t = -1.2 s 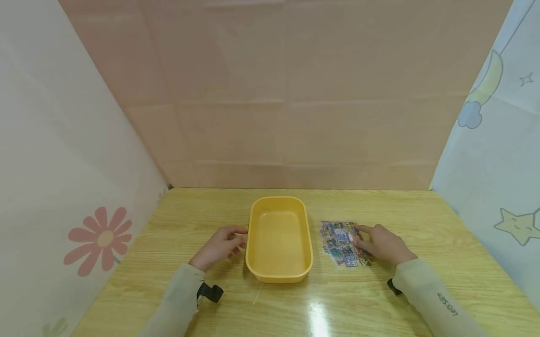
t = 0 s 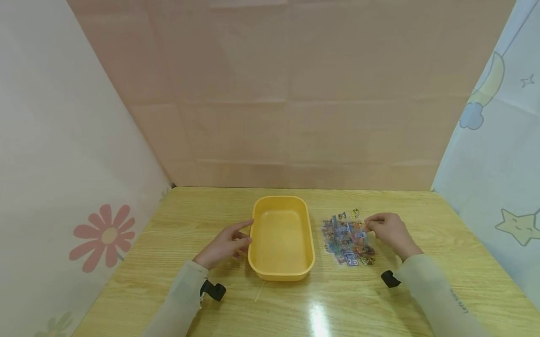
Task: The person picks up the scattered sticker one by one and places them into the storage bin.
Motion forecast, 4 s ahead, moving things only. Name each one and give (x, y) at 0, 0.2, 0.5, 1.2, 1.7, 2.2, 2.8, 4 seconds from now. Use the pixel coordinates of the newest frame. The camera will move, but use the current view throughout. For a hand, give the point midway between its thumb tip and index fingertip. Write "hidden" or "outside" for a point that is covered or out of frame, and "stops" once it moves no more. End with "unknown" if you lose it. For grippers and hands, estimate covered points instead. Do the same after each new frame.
clear sticker sheet with blue cartoons: (346, 231) (345, 221) (337, 210) (304, 211) (290, 220) (282, 228) (281, 233) (283, 235)
right hand: (373, 224) (372, 215) (365, 205) (330, 204) (312, 212) (300, 220) (297, 222) (296, 236)

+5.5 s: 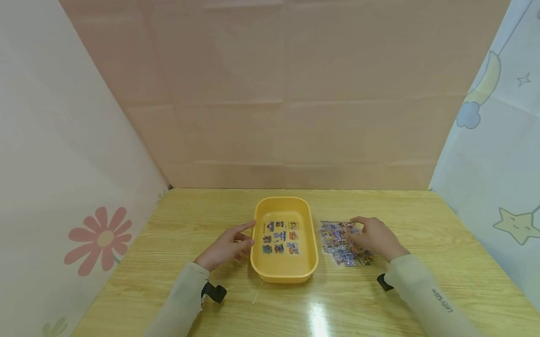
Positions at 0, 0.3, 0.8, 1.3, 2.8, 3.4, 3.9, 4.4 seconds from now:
clear sticker sheet with pastel cartoons: (344, 244) (344, 244) (344, 244) (346, 244) (347, 243) (349, 239) (348, 228) (335, 219)
right hand: (353, 229) (355, 231) (357, 234) (356, 236) (368, 235) (369, 226) (368, 214) (357, 206)

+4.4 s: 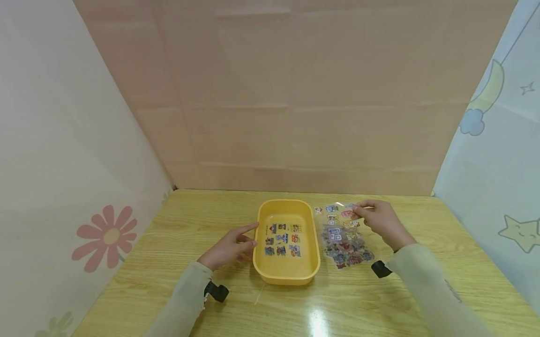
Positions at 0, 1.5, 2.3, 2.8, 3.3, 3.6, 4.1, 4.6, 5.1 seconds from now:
clear sticker sheet with pastel cartoons: (337, 222) (287, 231) (283, 236) (283, 238) stops
right hand: (359, 209) (305, 216) (299, 219) (297, 222) (300, 219) (317, 215) (349, 228) (353, 239) (353, 240)

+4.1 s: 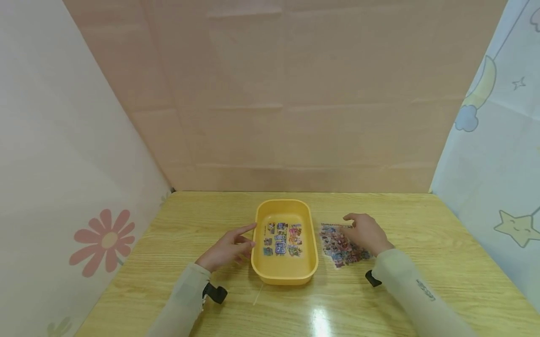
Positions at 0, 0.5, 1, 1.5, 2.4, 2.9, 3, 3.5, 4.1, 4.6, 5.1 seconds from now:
clear sticker sheet with tiny figures: (343, 242) (343, 242) (342, 241) (344, 242) (345, 242) (345, 240) (344, 240) (345, 235) (345, 227) (340, 215) (321, 214)
right hand: (346, 226) (350, 237) (351, 238) (351, 238) (363, 231) (367, 232) (367, 231) (370, 227) (369, 216) (363, 205) (344, 204)

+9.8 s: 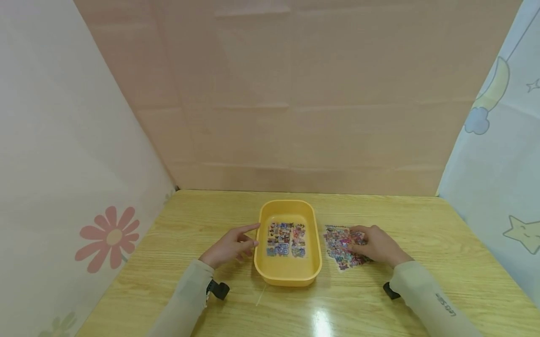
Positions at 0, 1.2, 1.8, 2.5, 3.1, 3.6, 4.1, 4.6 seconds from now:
clear sticker sheet with pink cartoons: (346, 248) (348, 247) (351, 245) (351, 233) (340, 221) (329, 217) (312, 218) (297, 220)
right hand: (354, 240) (360, 241) (374, 237) (376, 226) (367, 216) (351, 212) (335, 211) (319, 213)

